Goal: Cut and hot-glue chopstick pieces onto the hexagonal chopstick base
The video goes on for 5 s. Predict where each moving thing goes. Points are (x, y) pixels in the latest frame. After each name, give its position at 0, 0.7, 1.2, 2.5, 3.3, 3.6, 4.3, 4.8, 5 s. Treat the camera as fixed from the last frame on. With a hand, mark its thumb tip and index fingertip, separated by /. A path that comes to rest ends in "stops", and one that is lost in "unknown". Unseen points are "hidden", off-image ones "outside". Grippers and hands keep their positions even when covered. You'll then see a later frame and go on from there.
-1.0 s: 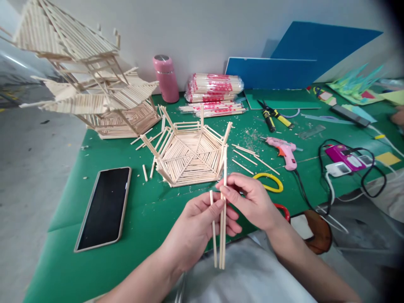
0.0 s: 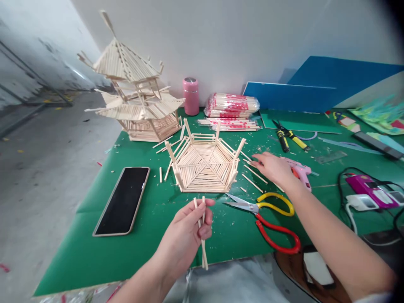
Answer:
long wooden chopstick: (250, 159) (276, 186) stops
short cut chopstick piece: (201, 234) (220, 247) (186, 204) hidden (191, 211) (207, 205) (198, 204) (203, 191) (204, 190)
short cut chopstick piece: (204, 232) (222, 245) (213, 214) stops
red and yellow scissors: (259, 211) (259, 211) (259, 211) (262, 167) (254, 164) stops
left hand: (209, 203)/(215, 205) (239, 223)/(239, 238) (187, 210)/(193, 204) unknown
right hand: (255, 159)/(255, 159) (226, 213)/(224, 223) (231, 214)/(226, 214) (279, 173)/(277, 172) (216, 217)/(209, 208) (218, 208)/(214, 208) (238, 201)/(235, 196) (240, 175)/(238, 163) (237, 180)/(233, 166)

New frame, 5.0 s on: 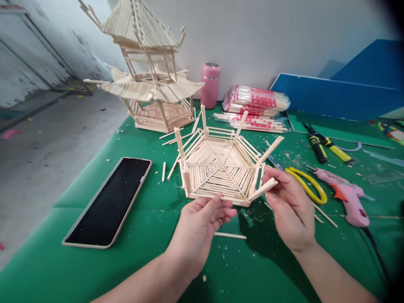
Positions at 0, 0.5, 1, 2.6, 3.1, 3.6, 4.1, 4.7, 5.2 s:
short cut chopstick piece: (219, 199) (218, 197) (219, 196) (231, 208) (235, 215) (246, 221) (233, 204) (232, 206) (233, 208)
pink hot glue gun: (345, 190) (345, 190) (345, 190) (348, 186) (356, 186) outside (344, 217) (350, 226) (354, 232)
left hand: (226, 195)/(228, 200) (225, 194)/(228, 199) (225, 194)/(227, 196) (237, 206)/(237, 212) (230, 205)/(236, 212) (249, 213)/(253, 225) (231, 215)/(237, 232) (223, 215)/(229, 226) (224, 215)/(229, 228)
right hand: (268, 191)/(265, 171) (257, 198)/(254, 179) (258, 195)/(253, 180) (356, 194)/(369, 185) (360, 199)/(358, 201) outside (341, 259)/(323, 230) unknown

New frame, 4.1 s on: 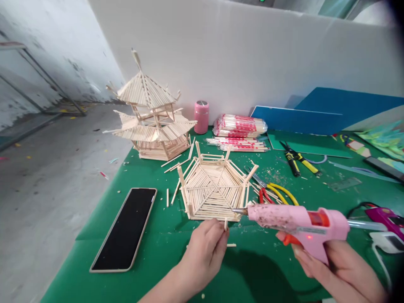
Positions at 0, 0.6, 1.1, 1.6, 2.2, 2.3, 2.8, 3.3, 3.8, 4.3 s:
pink hot glue gun: (304, 225) (309, 230) (313, 234) (312, 231) (313, 231) (314, 232) (311, 233) (307, 229) (304, 231) (306, 232)

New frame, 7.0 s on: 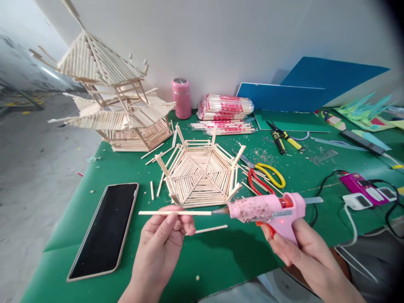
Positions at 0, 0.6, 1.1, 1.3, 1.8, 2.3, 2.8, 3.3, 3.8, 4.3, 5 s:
short cut chopstick piece: (175, 213) (177, 213) (176, 214) (177, 215) (178, 218) (191, 235) (221, 228) (200, 239) (199, 234) (222, 233) (233, 194)
pink hot glue gun: (273, 211) (274, 211) (273, 211) (272, 211) (282, 211) (306, 162) (291, 172) stops
left hand: (181, 214)/(182, 208) (182, 215)/(183, 208) (180, 217)/(181, 210) (181, 217)/(182, 210) (183, 221)/(186, 215) (200, 235)/(201, 229) (226, 226)/(230, 228) (213, 237)/(218, 253) (191, 247)/(194, 237) (184, 208)/(182, 200) (182, 202)/(185, 203)
right hand: (276, 234)/(270, 240) (277, 232)/(273, 240) (277, 233)/(270, 237) (276, 232)/(269, 238) (288, 235)/(280, 234) (307, 169)/(305, 171) (265, 207)/(259, 203) (218, 238)/(222, 249) (209, 237)/(207, 242) (231, 238)/(227, 244) (233, 207)/(231, 211)

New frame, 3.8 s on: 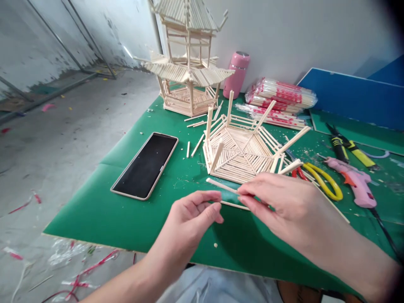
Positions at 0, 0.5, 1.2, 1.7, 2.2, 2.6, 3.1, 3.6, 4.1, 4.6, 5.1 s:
short cut chopstick piece: (235, 192) (260, 203) (281, 171) (315, 137) (340, 89) (341, 80) (337, 39) (288, 90) (280, 99) (275, 104) (282, 102)
hexagonal chopstick base: (242, 151) (243, 152) (241, 153) (254, 151) (260, 138) stops
left hand: (223, 202)/(226, 196) (217, 169)/(216, 162) (219, 160)/(219, 165) (238, 121)/(234, 137) (258, 93)/(250, 96) (249, 130)/(246, 101) (244, 131)/(243, 103) (242, 132)/(245, 101) (243, 131)/(244, 100) (243, 133)/(244, 103) (241, 132)/(245, 98)
right hand: (248, 197)/(242, 203) (272, 211)/(265, 216) (276, 185)/(272, 189) (320, 149)/(311, 153) (337, 91)/(324, 101) (344, 80)/(335, 94) (357, 45)/(353, 56) (311, 91)/(295, 103) (302, 100)/(290, 113) (300, 108)/(292, 119) (303, 102)/(296, 116)

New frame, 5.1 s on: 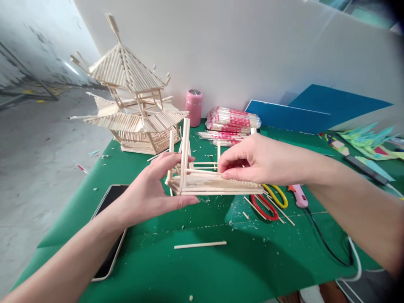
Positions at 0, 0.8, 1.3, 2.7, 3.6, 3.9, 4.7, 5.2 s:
short cut chopstick piece: (219, 173) (219, 174) (217, 174) (216, 174) (215, 182) (215, 182) (215, 184) (216, 185)
hexagonal chopstick base: (215, 183) (214, 186) (212, 187) (211, 189) stops
left hand: (194, 198)/(194, 163) (195, 202)/(193, 166) (196, 206)/(193, 169) (195, 210)/(194, 171) stops
right hand: (232, 175)/(230, 185) (230, 175)/(228, 187) (229, 176)/(226, 187) (229, 176)/(225, 188) (231, 182)/(232, 194) stops

